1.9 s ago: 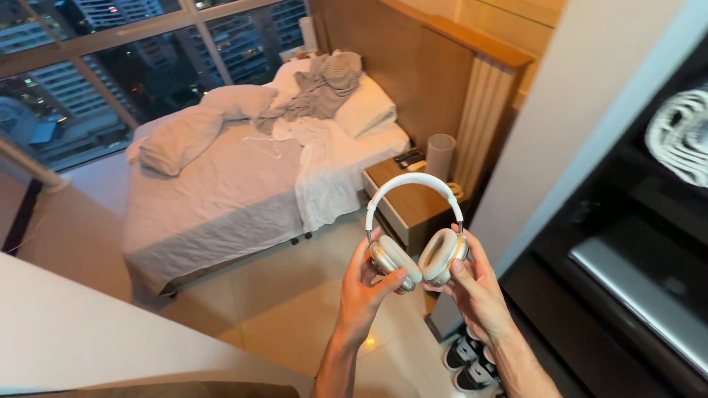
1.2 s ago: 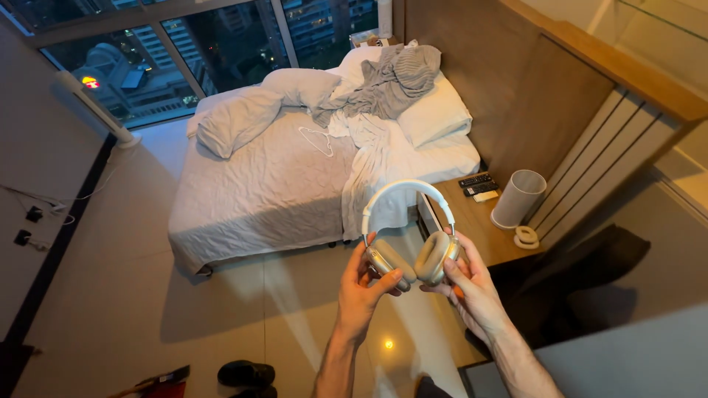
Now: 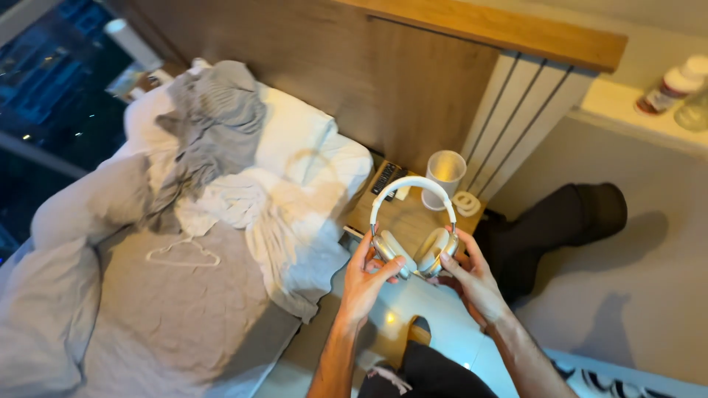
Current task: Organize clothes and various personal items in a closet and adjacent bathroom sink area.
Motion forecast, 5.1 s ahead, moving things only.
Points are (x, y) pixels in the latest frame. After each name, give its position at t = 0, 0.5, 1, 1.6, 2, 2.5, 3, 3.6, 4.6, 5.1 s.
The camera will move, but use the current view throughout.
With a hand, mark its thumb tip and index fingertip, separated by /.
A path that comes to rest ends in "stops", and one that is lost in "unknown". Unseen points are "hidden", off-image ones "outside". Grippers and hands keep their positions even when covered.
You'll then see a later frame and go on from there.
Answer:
white and silver headphones: (414, 230) (437, 229) (466, 235) (475, 232) (471, 251) (471, 251) (471, 251) hidden hidden hidden
left hand: (402, 260)/(378, 223) (422, 232)/(414, 207) (452, 226)/(450, 209) (467, 224)/(462, 214) (458, 232)/(447, 223) (518, 188)/(511, 171) outside outside unknown
right hand: (444, 255)/(445, 230) (457, 237)/(465, 224) (478, 233)/(491, 232) (487, 226)/(497, 227) (493, 238)/(501, 243) (584, 208)/(582, 201) outside outside unknown

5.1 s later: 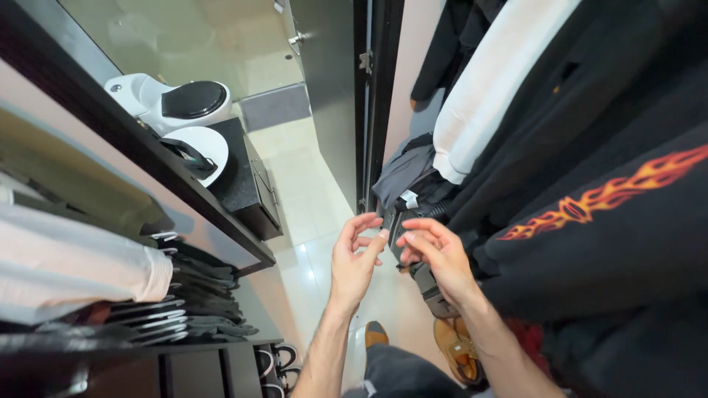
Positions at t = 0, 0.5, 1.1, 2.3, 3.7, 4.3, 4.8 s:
small black garment: hidden hidden hidden hidden (480, 377) (456, 384) outside
left hand: (385, 238)/(376, 219) (399, 166)/(393, 157) (439, 177)/(438, 173) (409, 290)/(416, 303) (488, 330)/(509, 305) (451, 341)/(484, 318) (391, 393)/outside
right hand: (412, 236)/(404, 227) (427, 167)/(422, 162) (469, 188)/(467, 185) (414, 313)/(420, 312) outside outside outside

